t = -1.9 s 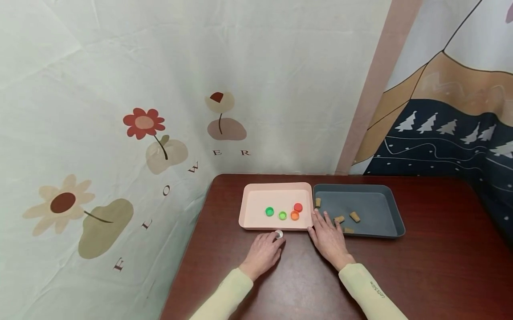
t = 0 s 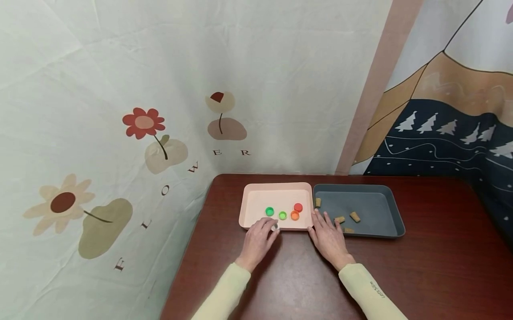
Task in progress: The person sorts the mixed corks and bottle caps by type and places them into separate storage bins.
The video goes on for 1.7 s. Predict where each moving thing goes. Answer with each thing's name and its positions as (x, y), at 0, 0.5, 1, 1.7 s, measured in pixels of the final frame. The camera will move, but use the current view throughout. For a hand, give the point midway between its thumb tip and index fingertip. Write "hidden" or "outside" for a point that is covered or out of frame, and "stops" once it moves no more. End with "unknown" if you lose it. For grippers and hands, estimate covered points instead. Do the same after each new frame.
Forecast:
white bottle cap: (274, 227) (273, 210) (277, 203) hidden
left hand: (272, 227) (271, 209) (274, 202) unknown

